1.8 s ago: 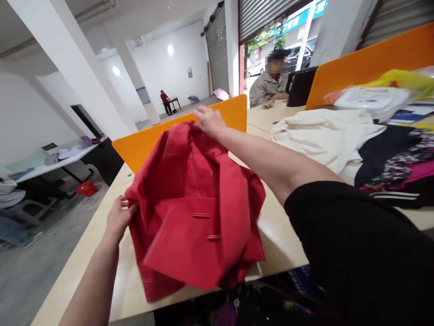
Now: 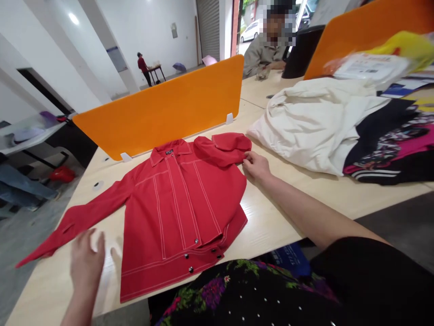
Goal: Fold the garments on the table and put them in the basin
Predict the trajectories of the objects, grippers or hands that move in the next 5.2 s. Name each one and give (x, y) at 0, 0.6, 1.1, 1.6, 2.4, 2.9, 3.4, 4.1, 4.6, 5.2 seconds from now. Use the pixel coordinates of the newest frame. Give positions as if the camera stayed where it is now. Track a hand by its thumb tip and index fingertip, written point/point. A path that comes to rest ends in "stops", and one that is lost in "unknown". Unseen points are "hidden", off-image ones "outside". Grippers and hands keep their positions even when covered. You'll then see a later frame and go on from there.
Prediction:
red jacket with white stitching: (178, 206) (181, 210) (192, 217) (189, 213) (193, 207) (186, 203) (181, 204) (181, 199) (184, 199) (185, 200)
left hand: (108, 231)/(102, 227) (133, 253)/(135, 247) (152, 240)/(150, 225) (156, 244)/(154, 226) (147, 195)/(141, 186) (146, 217)/(143, 204) (136, 256)/(129, 248) (198, 228)/(199, 211) (200, 228)/(204, 212) (201, 228)/(204, 212)
right hand: (245, 161)/(242, 158) (258, 217)/(254, 186) (234, 198)/(227, 185) (203, 153)/(206, 140) (211, 168)/(211, 159) (217, 173)/(214, 163) (264, 200)/(259, 187) (254, 150)/(249, 142) unknown

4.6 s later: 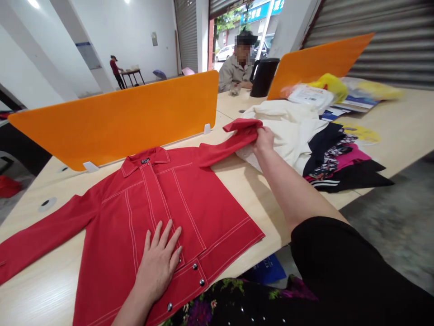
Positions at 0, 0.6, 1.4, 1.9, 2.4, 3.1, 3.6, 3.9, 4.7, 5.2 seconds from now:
red jacket with white stitching: (159, 216) (160, 218) (168, 221) (165, 223) (162, 222) (167, 227) (166, 225) (165, 225) (170, 223) (172, 225)
left hand: (177, 248)/(181, 229) (178, 249)/(182, 229) (128, 207)/(118, 198) unknown

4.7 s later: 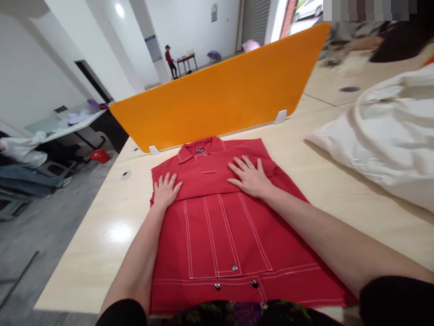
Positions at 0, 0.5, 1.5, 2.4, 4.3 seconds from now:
red jacket with white stitching: (220, 217) (221, 220) (224, 213) (222, 228) (201, 191)
left hand: (179, 183)/(174, 174) (188, 187)/(183, 178) (176, 183)/(170, 176) (170, 315)/(169, 278) (126, 181)/(130, 182)

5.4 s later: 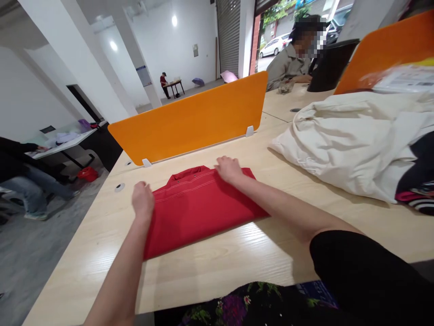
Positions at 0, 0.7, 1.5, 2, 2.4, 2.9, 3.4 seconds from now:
red jacket with white stitching: (200, 210) (198, 211) (174, 214) (175, 251) (178, 248) (166, 251) (167, 244)
left hand: (151, 188)/(148, 186) (150, 211)/(148, 202) (203, 215)/(201, 202) unknown
right hand: (216, 169)/(216, 165) (226, 177)/(224, 169) (175, 190)/(176, 183) (154, 222)/(151, 214) (158, 212)/(159, 210) (151, 212)/(150, 206) (151, 212)/(148, 206)

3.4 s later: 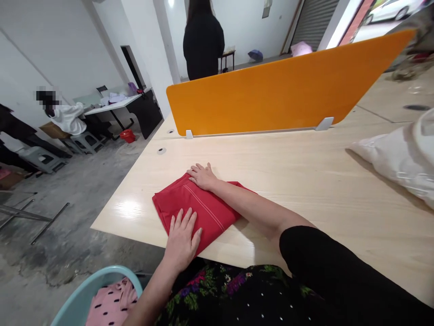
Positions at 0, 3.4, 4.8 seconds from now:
cream white zip jacket: (403, 158) (263, 209) (250, 203)
left hand: (198, 231)/(197, 214) (196, 223)/(187, 198) (181, 236)/(181, 237)
right hand: (189, 177)/(186, 171) (265, 232)/(257, 222) unknown

